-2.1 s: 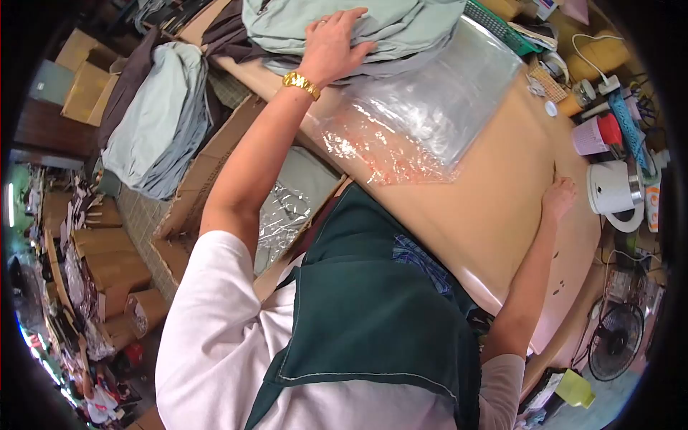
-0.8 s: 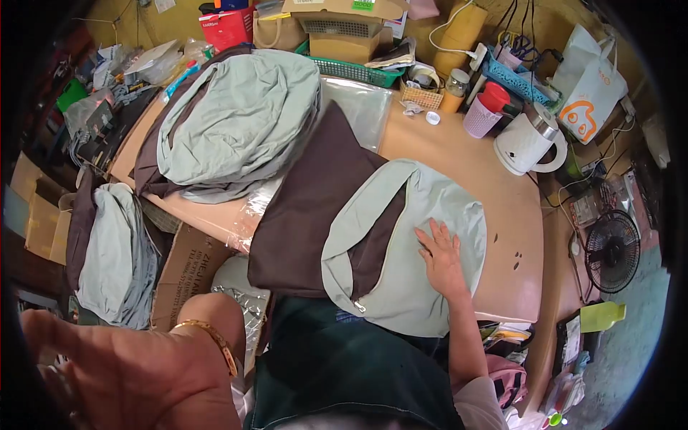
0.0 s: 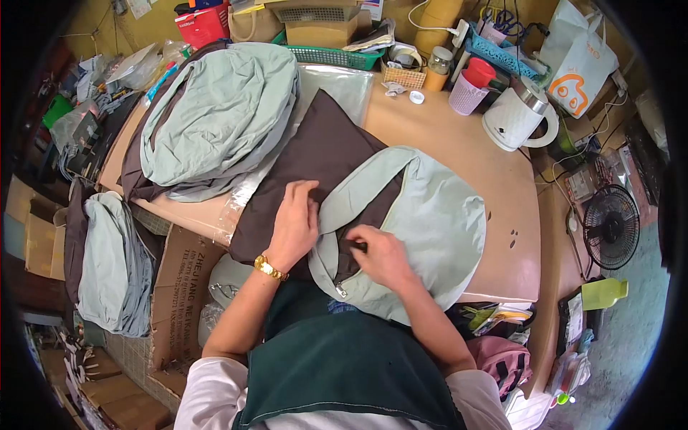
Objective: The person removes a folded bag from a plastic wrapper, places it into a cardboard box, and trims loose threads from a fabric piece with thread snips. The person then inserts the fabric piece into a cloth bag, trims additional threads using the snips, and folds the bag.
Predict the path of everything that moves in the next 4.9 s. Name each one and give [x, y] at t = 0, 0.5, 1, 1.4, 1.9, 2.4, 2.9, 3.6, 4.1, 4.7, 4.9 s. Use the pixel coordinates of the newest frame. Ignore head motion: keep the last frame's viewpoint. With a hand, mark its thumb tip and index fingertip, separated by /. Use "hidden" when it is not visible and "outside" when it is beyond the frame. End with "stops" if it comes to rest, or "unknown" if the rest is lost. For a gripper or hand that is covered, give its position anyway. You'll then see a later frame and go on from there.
pale green cloth bag with brown lining: [365, 215] [401, 221] [415, 228] [422, 232] [434, 243] [428, 241] [424, 250] [431, 258] [430, 245] [444, 231] [446, 227]
black thread snips: [358, 246] [469, 213] [458, 203] [451, 197] [418, 177] [434, 190] [425, 203] [403, 170] [421, 182] [455, 164] [457, 156]
left hand: [316, 206]/[317, 190] [405, 260]/[419, 232] [409, 293]/[415, 254] [334, 157]/[309, 135] [373, 157]/[375, 126] [298, 116]/[313, 113] [371, 155]/[378, 156] [376, 156]/[377, 165] [355, 151]/[364, 158] [385, 208]/[376, 213] [324, 188]/[317, 210]
right hand: [347, 252]/[352, 230] [454, 226]/[458, 203] [426, 199]/[426, 188] [453, 206]/[455, 194] [394, 184]/[398, 182] [408, 185]/[419, 187] [399, 201]/[412, 194] [409, 184]/[418, 169] [406, 173]/[414, 176] [450, 156]/[453, 167] [453, 147]/[459, 148]

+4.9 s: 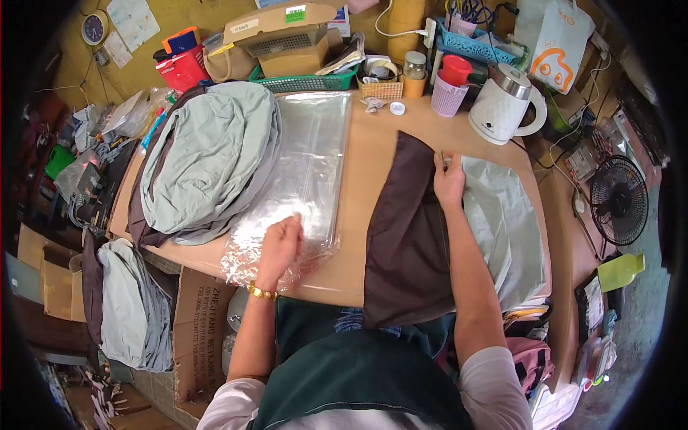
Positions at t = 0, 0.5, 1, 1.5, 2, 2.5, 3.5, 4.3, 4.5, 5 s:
pale green cloth bag with brown lining: [443, 236] [440, 225] [444, 223] [432, 223] [431, 230] [410, 220] [407, 210] [439, 213] stops
black thread snips: [444, 162] [438, 167] [431, 173] [423, 178] [417, 190] [402, 201] [349, 246] [430, 189] [433, 186] [378, 244]
left hand: [310, 220]/[308, 241] [366, 257]/[359, 265] [364, 217]/[358, 213] [326, 237]/[329, 250] [361, 261]/[347, 273] [330, 252]/[335, 256] [339, 252]/[336, 267] [350, 273]/[343, 283] [330, 281]/[321, 293] [365, 270]/[350, 244]
right hand: [437, 155]/[445, 154] [410, 202]/[402, 185] [417, 192]/[412, 174] [416, 175]/[419, 172] [411, 185]/[419, 183] [392, 203]/[397, 189] [359, 252]/[359, 241] [418, 192]/[434, 183] [422, 189]/[436, 176] [375, 248]/[381, 236]

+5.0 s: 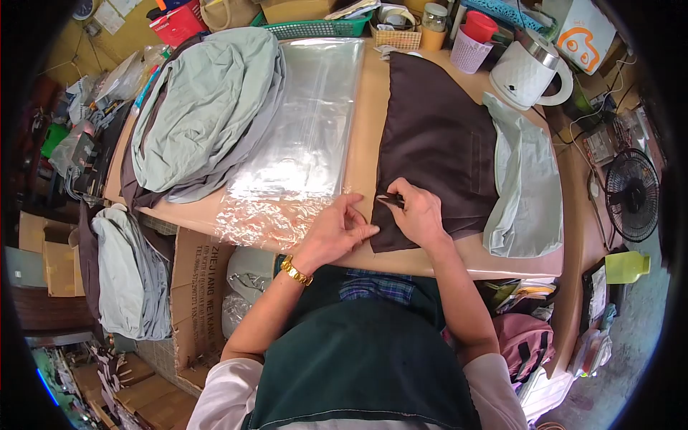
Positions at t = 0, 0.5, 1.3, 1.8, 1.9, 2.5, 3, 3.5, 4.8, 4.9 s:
pale green cloth bag with brown lining: [462, 167] [465, 166] [455, 159] [451, 156] [450, 158] [452, 163] [456, 165] [458, 161] stops
black thread snips: [391, 200] [406, 192] [391, 192] [380, 193] [382, 186] [427, 164] [423, 169] [426, 168] [410, 193] [408, 193]
left hand: [376, 229]/[360, 199] [356, 204]/[352, 213] [351, 201]/[352, 210] [335, 192]/[341, 202] [334, 197]/[343, 208] [344, 210]/[345, 216] [369, 208]/[362, 218] [292, 189]/[299, 204] [366, 227]/[362, 229] [361, 218]/[364, 222]
right hand: [388, 204]/[395, 192] [395, 189]/[403, 182] [386, 200]/[387, 191] [385, 200]/[389, 180] [382, 195]/[386, 177] [408, 165]/[427, 149] [411, 167]/[423, 162] [413, 163]/[426, 161] [405, 191]/[411, 187] [404, 193]/[411, 188]

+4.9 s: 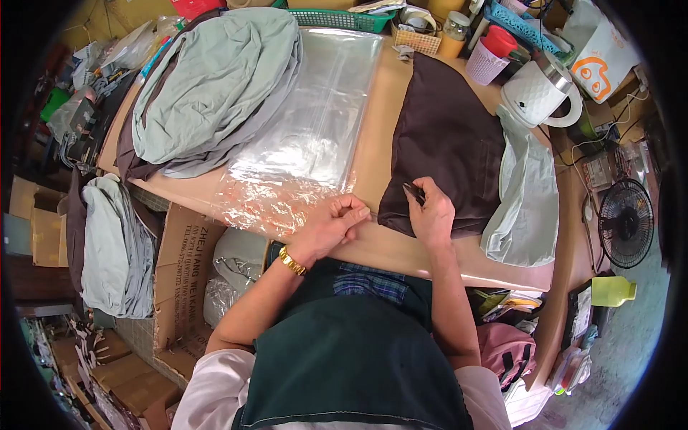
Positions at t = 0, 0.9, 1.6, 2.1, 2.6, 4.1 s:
pale green cloth bag with brown lining: [467, 163] [464, 163] [461, 161] [471, 162] [477, 166] [482, 170]
black thread snips: [414, 192] [386, 215] [387, 212] [412, 168] [415, 160] [428, 204]
left hand: [365, 211]/[368, 216] [366, 207]/[372, 214] [364, 208]/[375, 215] [361, 254]/[353, 259] [390, 221]/[373, 233] [398, 206]/[399, 199]
right hand: [409, 192]/[416, 188] [399, 224]/[402, 221] [401, 223]/[405, 226] [412, 173]/[416, 162] [411, 162]/[420, 155] [407, 200]/[415, 192]

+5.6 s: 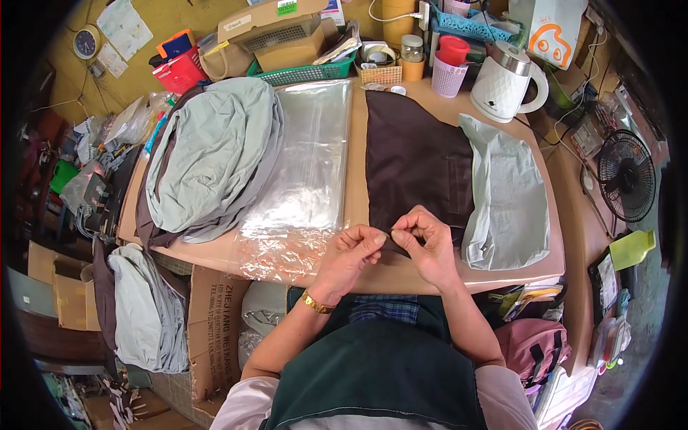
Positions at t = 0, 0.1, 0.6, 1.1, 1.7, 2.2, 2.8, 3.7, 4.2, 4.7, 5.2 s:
pale green cloth bag with brown lining: [451, 183] [451, 181] [453, 186] [432, 223] [433, 236] [263, 83] [368, 180] [375, 195] [377, 199] [390, 189] [387, 154]
black thread snips: [417, 235] [414, 227] hidden hidden [447, 131] stops
left hand: [376, 236]/[380, 233] [387, 250]/[388, 245] [382, 273]/[373, 232] [337, 241]/[325, 211] [360, 314]/[363, 308] [167, 305]/[162, 250] [373, 292]/[371, 281] [364, 229]/[365, 207] [358, 201]/[362, 192] [377, 175]/[377, 164] [414, 282]/[421, 275]
right hand: [392, 239]/[395, 227] [395, 229]/[407, 211] [421, 219]/[434, 193] [430, 210]/[434, 176] [374, 151]/[381, 129] outside [493, 203]/[487, 193] [425, 284]/[422, 274] [420, 289]/[419, 277] [383, 240]/[379, 221] [394, 149]/[401, 118]

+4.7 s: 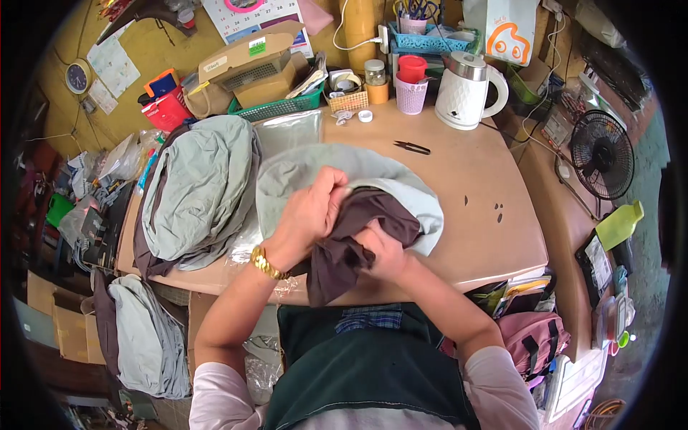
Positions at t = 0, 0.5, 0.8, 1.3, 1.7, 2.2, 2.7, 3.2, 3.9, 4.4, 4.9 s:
pale green cloth bag with brown lining: [349, 204] [345, 175] [344, 138] [357, 174] [362, 210] [359, 214] [363, 213] [374, 223] [386, 212] stops
left hand: [335, 193]/[334, 184] [374, 281]/[379, 274] [347, 226]/[342, 206] [330, 258]/[315, 221] [342, 262]/[333, 238] [364, 259]/[363, 250] [378, 234]/[378, 225] [292, 203]/[290, 194] [326, 216]/[323, 206] [347, 270]/[348, 258] [334, 257]/[322, 255]
right hand: [351, 250]/[343, 233] [357, 169]/[360, 141] [368, 145]/[378, 114] [404, 203]/[410, 177] [391, 218]/[391, 197] [358, 286]/[364, 258] [355, 288]/[363, 253] [461, 200]/[454, 197] [437, 179]/[440, 178] [438, 227]/[440, 217] [398, 252]/[397, 248]

